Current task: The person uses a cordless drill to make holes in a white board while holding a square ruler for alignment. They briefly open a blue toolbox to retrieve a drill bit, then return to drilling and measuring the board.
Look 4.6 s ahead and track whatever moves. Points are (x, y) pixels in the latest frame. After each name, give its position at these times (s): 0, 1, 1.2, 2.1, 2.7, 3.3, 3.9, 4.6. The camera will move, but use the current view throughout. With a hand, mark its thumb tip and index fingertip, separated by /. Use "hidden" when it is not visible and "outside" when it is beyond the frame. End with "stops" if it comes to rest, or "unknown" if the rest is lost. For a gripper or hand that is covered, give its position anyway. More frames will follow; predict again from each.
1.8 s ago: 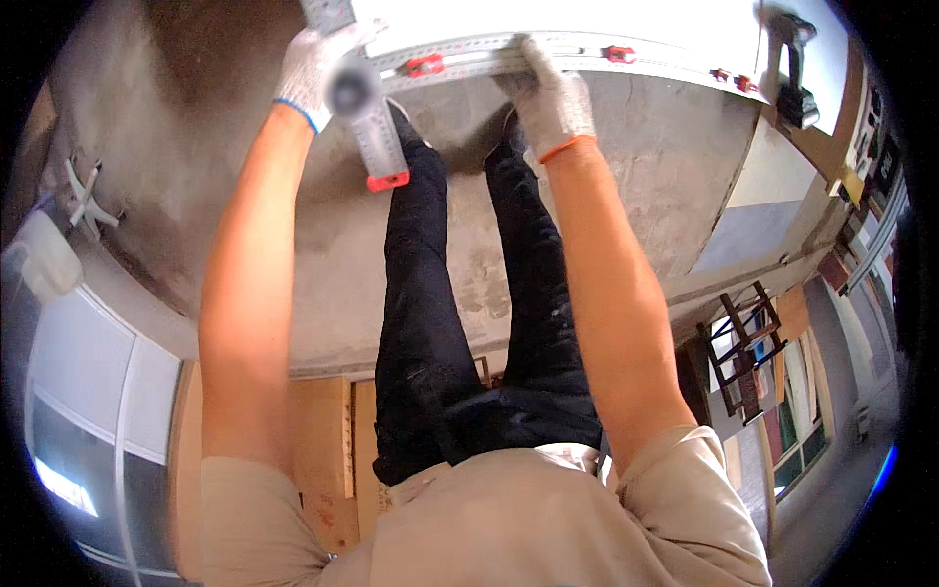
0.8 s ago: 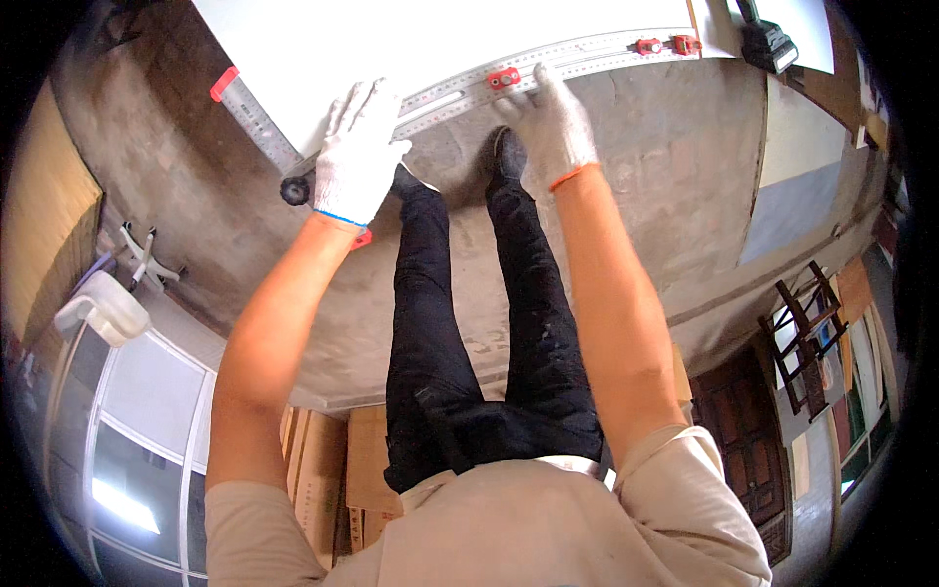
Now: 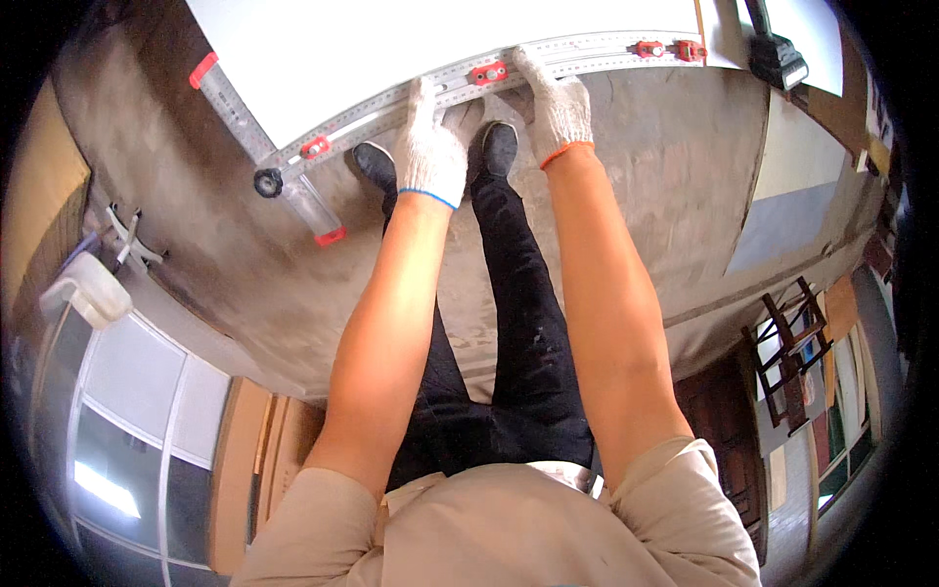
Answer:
black cordless drill: (766, 37) outside outside (575, 141) (573, 138) (563, 136) (564, 135) (670, 265)
left hand: (415, 83)/(436, 72) (443, 91)/(435, 72) (435, 90)/(439, 71) (443, 83)/(459, 70) (453, 80)/(464, 71) (452, 79)/(464, 70) (457, 82)/(466, 70) (458, 145)/(450, 132)
right hand: (522, 52)/(513, 52) (739, 1)/outside outside (583, 177)/(586, 157) (575, 172)/(581, 157) (567, 172)/(571, 159) (564, 176)/(574, 159) (656, 275)/(668, 255)

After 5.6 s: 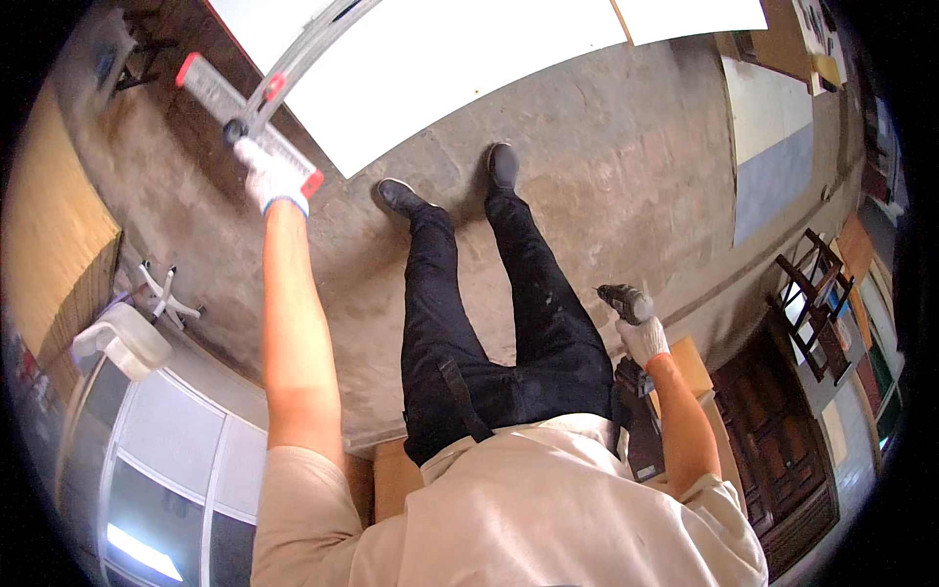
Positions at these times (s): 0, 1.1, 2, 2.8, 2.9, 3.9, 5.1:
metal T-square ruler with red sliders: (326, 29) outside outside outside outside outside outside
black cordless drill: (629, 311) (626, 322) (643, 275) (593, 295) (593, 295) (659, 312) (586, 431)
left hand: (240, 139)/(272, 163) (585, 227)/(599, 190) (382, 370)/(383, 363) (324, 388)/(328, 390) (325, 387)/(329, 390) (297, 270)/(304, 262) (261, 87)/(253, 108)
right hand: (622, 320)/(625, 319) (617, 334)/(619, 342) (638, 289)/(647, 277) (579, 320)/(586, 306) (580, 322)/(587, 309) (649, 321)/(646, 326) (567, 441)/(566, 442)

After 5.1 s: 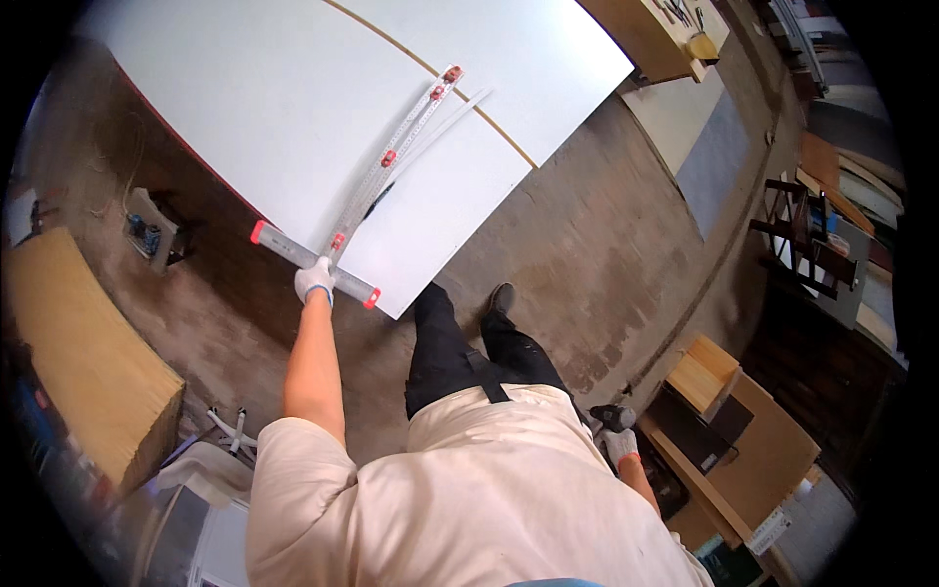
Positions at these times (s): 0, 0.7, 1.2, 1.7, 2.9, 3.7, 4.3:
metal T-square ruler with red sliders: (377, 178) (459, 171) (510, 105) (582, 75) (405, 43) (396, 36) (396, 36)
black cordless drill: (613, 421) (654, 336) (696, 258) (755, 136) outside (568, 10) (568, 10)
long white-faced wooden strip: (423, 151) (423, 151) (423, 151) (423, 151) (423, 151) (442, 141) (586, 111)
left hand: (328, 260)/(323, 275) (444, 285)/(446, 287) (518, 208)/(522, 206) (600, 164)/(594, 169) (387, 82)/(387, 94) (455, 144)/(446, 137) (608, 102)/(599, 91)
right hand: (601, 432)/(603, 435) (644, 344)/(642, 345) (690, 277)/(689, 274) (751, 147)/(742, 137) (561, 16)/(555, 5) (607, 72)/(600, 58) (635, 71)/(632, 73)

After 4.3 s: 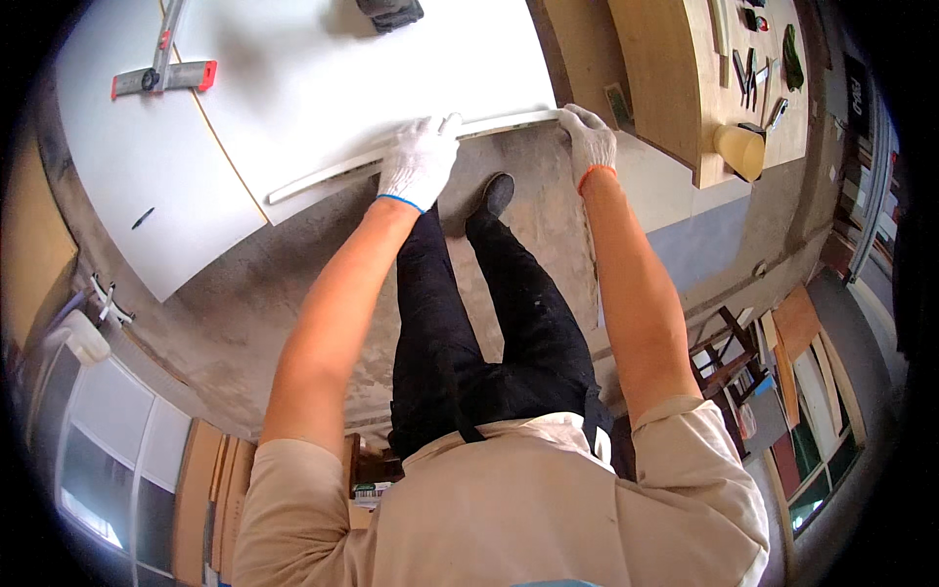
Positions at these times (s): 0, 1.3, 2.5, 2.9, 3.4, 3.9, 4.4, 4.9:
long white-faced wooden strip: (414, 145) (408, 156) (403, 166) (416, 162) (411, 173) (411, 173) (411, 173) (413, 153)
black marker pen: (142, 219) (142, 219) (142, 219) (142, 219) (142, 219) (139, 226) (500, 182) (660, 137)
left hand: (453, 146)/(451, 122) (393, 170)/(394, 159) (401, 173)/(402, 169) (407, 170)/(389, 160) (149, 222)/(159, 226) (139, 223)/(146, 227) (512, 206)/(498, 187) (519, 119)/(514, 125)
right hand: (562, 111)/(563, 110) (552, 120)/(554, 114) (552, 123)/(549, 106) (560, 124)/(560, 101) (629, 254)/(636, 247) (579, 231)/(585, 234) (495, 196)/(502, 199) (651, 131)/(646, 143)

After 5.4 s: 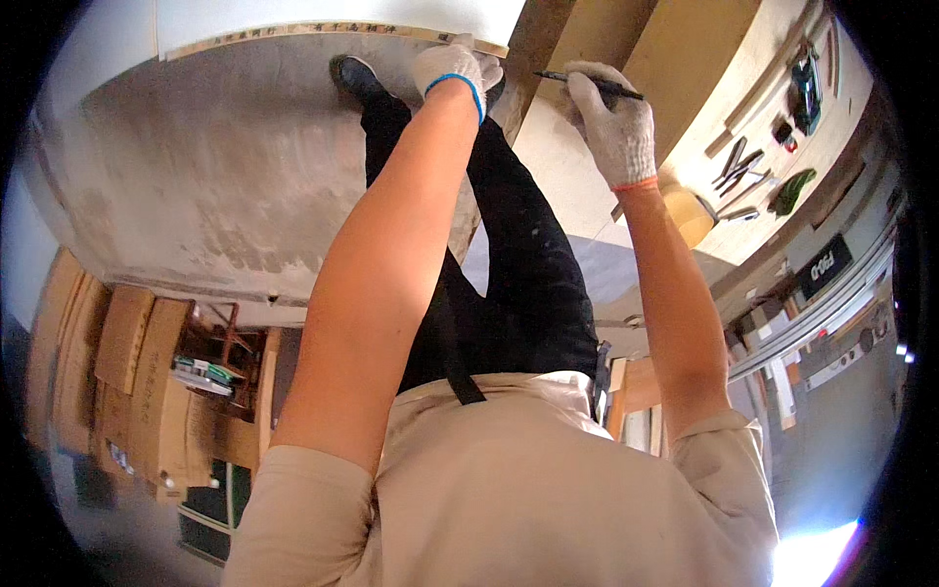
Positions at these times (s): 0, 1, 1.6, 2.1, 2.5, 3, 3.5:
long white-faced wooden strip: (335, 26) (482, 13) (440, 29) (464, 35) (460, 35) (458, 36) (478, 42)
black marker pen: (590, 84) (544, 32) (504, 42) (507, 43) (505, 45) (502, 44) (579, 46)
left hand: (452, 40)/(457, 44) (499, 30)/(500, 38) (404, 43)/(386, 39) (416, 35)/(412, 29) stops
right hand: (578, 79)/(568, 72) (538, 41)/(526, 24) (497, 51)/(492, 35) (497, 52)/(492, 34) (505, 56)/(491, 38) (500, 60)/(490, 38) (562, 37)/(555, 31)

